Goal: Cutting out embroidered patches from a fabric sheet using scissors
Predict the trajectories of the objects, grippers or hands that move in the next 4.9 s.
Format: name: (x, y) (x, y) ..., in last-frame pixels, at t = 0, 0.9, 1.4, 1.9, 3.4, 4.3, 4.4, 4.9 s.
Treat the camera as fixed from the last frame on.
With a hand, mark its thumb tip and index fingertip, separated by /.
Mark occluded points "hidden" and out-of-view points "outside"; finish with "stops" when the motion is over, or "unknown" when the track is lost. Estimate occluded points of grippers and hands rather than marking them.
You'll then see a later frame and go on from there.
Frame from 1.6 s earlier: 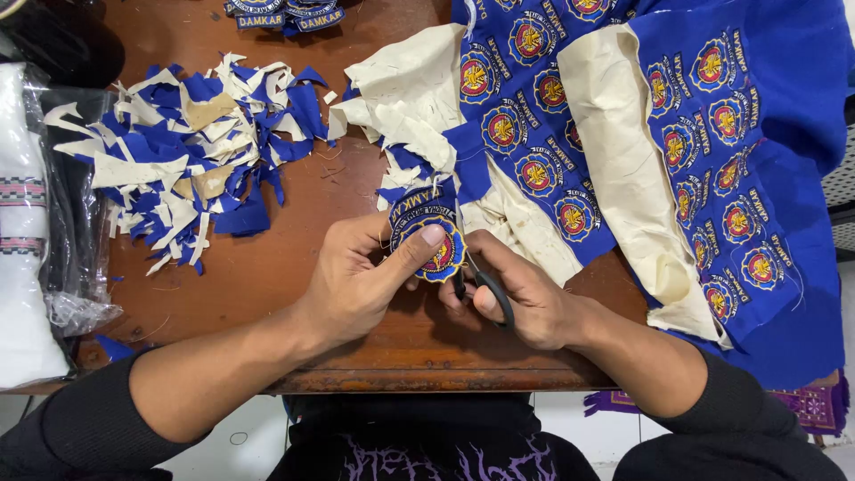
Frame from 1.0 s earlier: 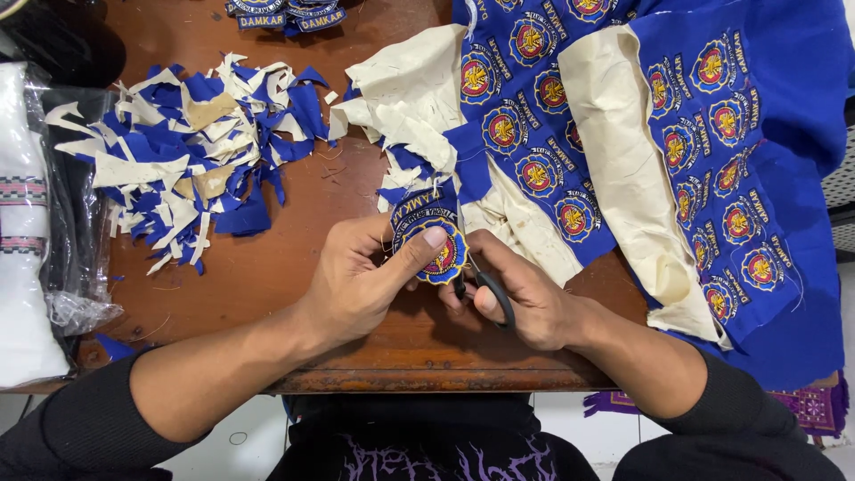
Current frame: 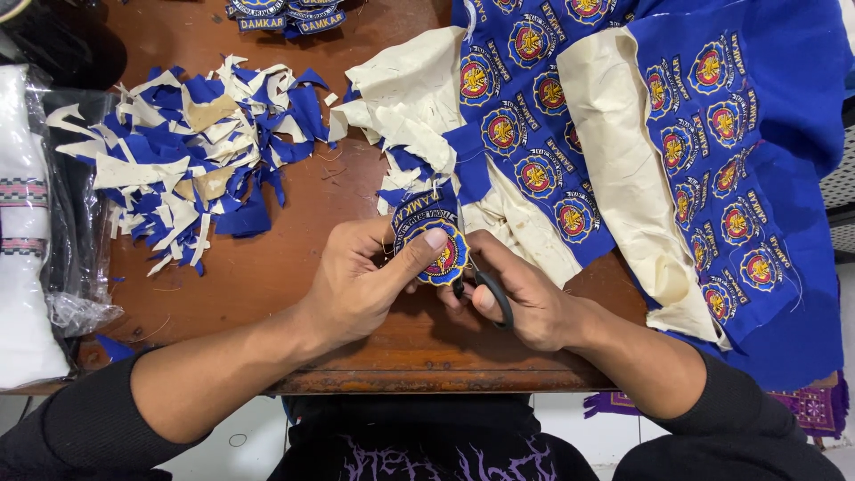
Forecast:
embroidered DAMKAR patch: (430, 239) (433, 242) (434, 245) (434, 245) (433, 244) (423, 217) (422, 214) (403, 186)
black-handled scissors: (474, 275) (477, 277) (478, 278) (477, 278) (478, 275) (465, 259) (464, 258) (456, 270)
left hand: (441, 233)/(435, 267) (447, 235)/(438, 272) (446, 237)/(434, 276) (444, 238)/(435, 274) (440, 239)/(429, 273) (426, 208)/(427, 223) (426, 203)/(427, 221) (404, 172)/(411, 176)
right hand: (476, 294)/(439, 270) (475, 287)/(442, 266) (474, 293)/(446, 269) (473, 293)/(443, 271) (470, 291)/(442, 270) (464, 287)/(439, 266) (461, 286)/(436, 265) (451, 304)/(439, 275)

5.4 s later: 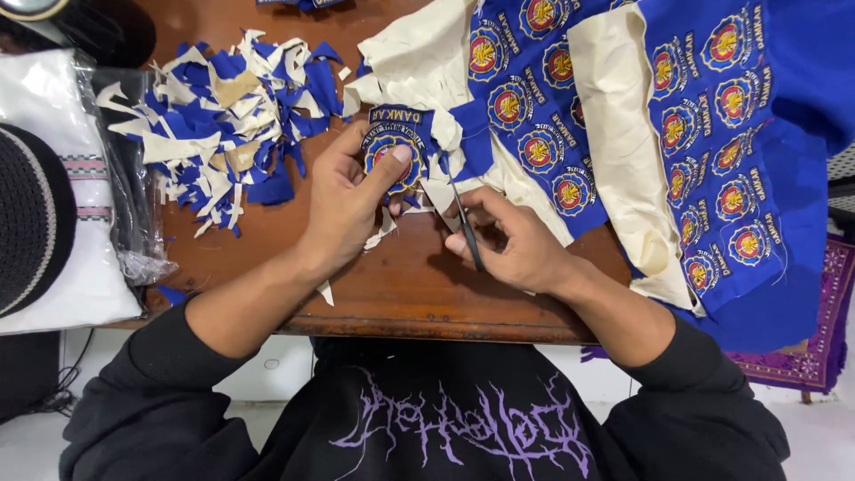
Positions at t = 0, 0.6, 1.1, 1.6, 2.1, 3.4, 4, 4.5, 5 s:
embroidered DAMKAR patch: (394, 150) (398, 148) (397, 150) (398, 148) (404, 156) (404, 185) (397, 150) (406, 162) (408, 170)
black-handled scissors: (465, 224) (464, 215) (472, 209) (471, 215) (468, 216) (479, 210) (469, 205) (474, 208) (465, 217)
left hand: (408, 147)/(405, 139) (410, 149)/(396, 158) (408, 148)/(393, 157) (413, 142)/(401, 152) (418, 155)/(408, 162) (427, 183)/(424, 180) (419, 147)/(420, 163) (424, 162)/(427, 165) (433, 184)/(423, 149)
right hand: (449, 241)/(449, 215) (453, 234)/(451, 211) (458, 231)/(456, 202) (461, 241)/(461, 199) (465, 242)/(462, 206) (470, 236)/(464, 203) (460, 236)/(463, 197) (467, 230)/(461, 207) (460, 240)/(459, 210)

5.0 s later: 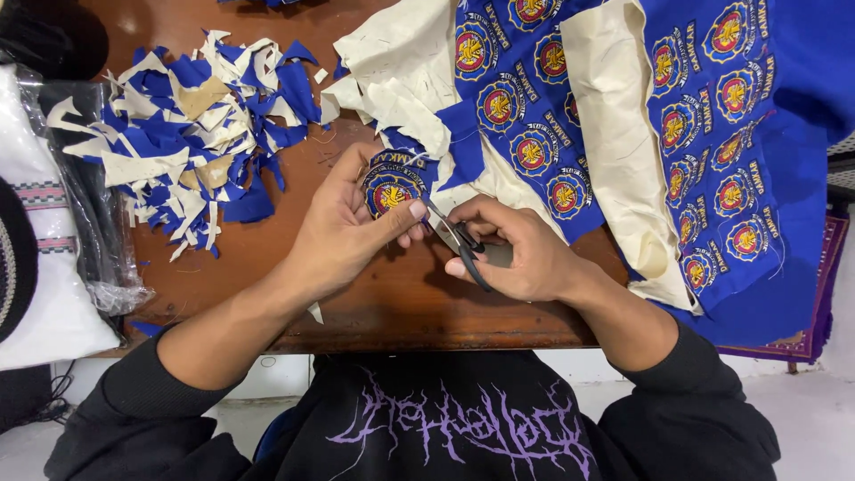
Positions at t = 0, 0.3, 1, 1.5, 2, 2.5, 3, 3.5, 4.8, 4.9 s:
embroidered DAMKAR patch: (394, 191) (398, 196) (400, 200) (399, 203) (399, 201) (398, 207) (402, 220) (403, 222) (388, 199) (381, 193)
left hand: (421, 207)/(409, 167) (423, 213)/(406, 168) (426, 220)/(407, 173) (424, 226)/(407, 176) (424, 222)/(407, 175) (417, 203)/(415, 219) (418, 218)/(410, 239) (421, 216)/(416, 241) (403, 194)/(403, 213) (395, 185)/(398, 205)
right hand: (452, 263)/(451, 230) (452, 263)/(450, 226) (453, 263)/(454, 226) (454, 270)/(450, 237) (455, 264)/(451, 229) (460, 265)/(448, 249) (477, 266)/(451, 259) (480, 270)/(452, 260) (438, 276)/(439, 232) (440, 271)/(443, 227)

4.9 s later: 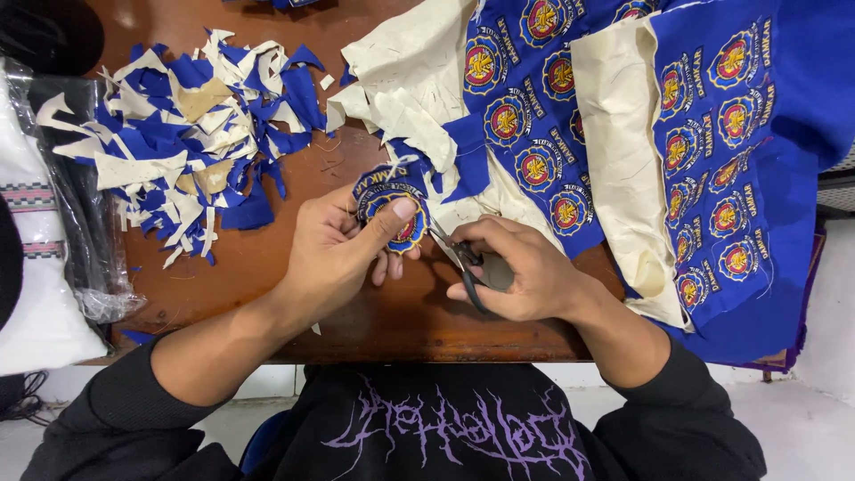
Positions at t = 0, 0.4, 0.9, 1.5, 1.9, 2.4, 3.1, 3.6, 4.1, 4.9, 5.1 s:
embroidered DAMKAR patch: (393, 210) (410, 220) (436, 238) (396, 207) (397, 193) (393, 190) (386, 195) (391, 204) stops
black-handled scissors: (454, 253) (494, 239) (503, 225) (485, 244) (503, 220) (474, 219) (466, 250) stops
left hand: (407, 203)/(409, 222) (421, 214)/(417, 229) (446, 238)/(436, 258) (413, 194)/(411, 192) (412, 205)/(413, 175) (406, 199)/(407, 184) (396, 194)/(402, 176) (404, 203)/(405, 191) (398, 202)/(402, 181) (400, 205)/(404, 191) (403, 207)/(406, 192)
right hand: (448, 289)/(452, 245) (469, 255)/(476, 209) (457, 246)/(478, 197) (451, 264)/(462, 218) (465, 251)/(487, 195) (462, 243)/(451, 216) (460, 282)/(452, 237) stops

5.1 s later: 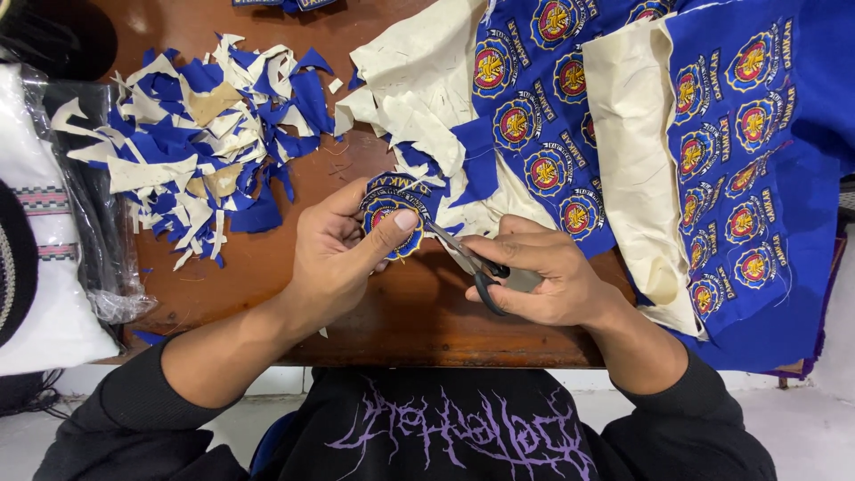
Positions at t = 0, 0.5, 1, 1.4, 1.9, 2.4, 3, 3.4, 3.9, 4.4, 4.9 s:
embroidered DAMKAR patch: (397, 216) (398, 217) (398, 217) (398, 215) (399, 217) (406, 222) (422, 233) stops
left hand: (409, 215)/(413, 200) (410, 215)/(414, 200) (409, 214)/(413, 196) (409, 214)/(413, 201) (412, 212)/(416, 202) (420, 219)/(423, 211) (436, 232)/(434, 228) stops

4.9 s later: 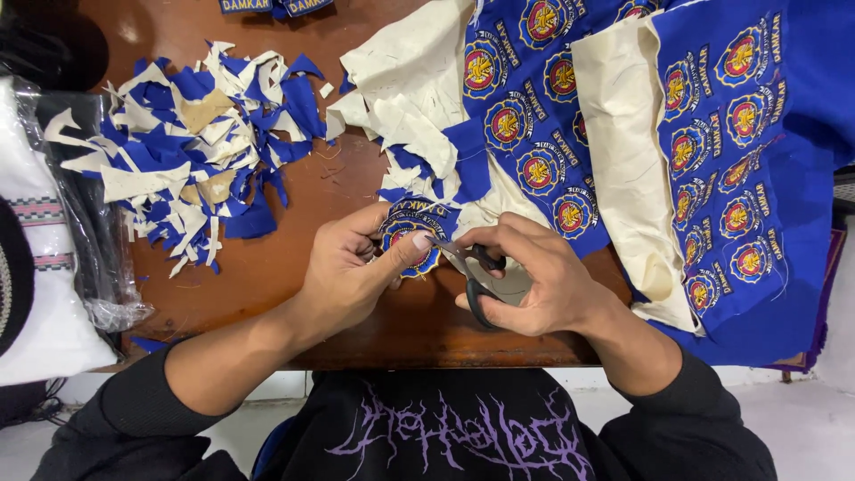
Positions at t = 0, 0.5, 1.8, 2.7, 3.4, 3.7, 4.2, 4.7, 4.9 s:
embroidered DAMKAR patch: (415, 237) (414, 236) (412, 237) (419, 244) (413, 253) (416, 255) (417, 257) (413, 245) (414, 248)
black-handled scissors: (466, 265) (467, 264) (465, 269) (468, 274) (472, 280) stops
left hand: (424, 237)/(425, 233) (424, 236)/(422, 233) (424, 236)/(425, 235) (426, 243)/(427, 242) (429, 248)/(423, 270) (433, 250)/(425, 271) (431, 249)/(425, 270) (419, 238)/(419, 256) (418, 240)/(415, 261)
right hand: (461, 298)/(459, 246) (460, 299)/(461, 248) (461, 295)/(460, 255) (461, 303)/(460, 256) (485, 309)/(449, 282) (485, 305)/(447, 276) (475, 304)/(443, 272) (467, 314)/(437, 268) (473, 312)/(439, 268)

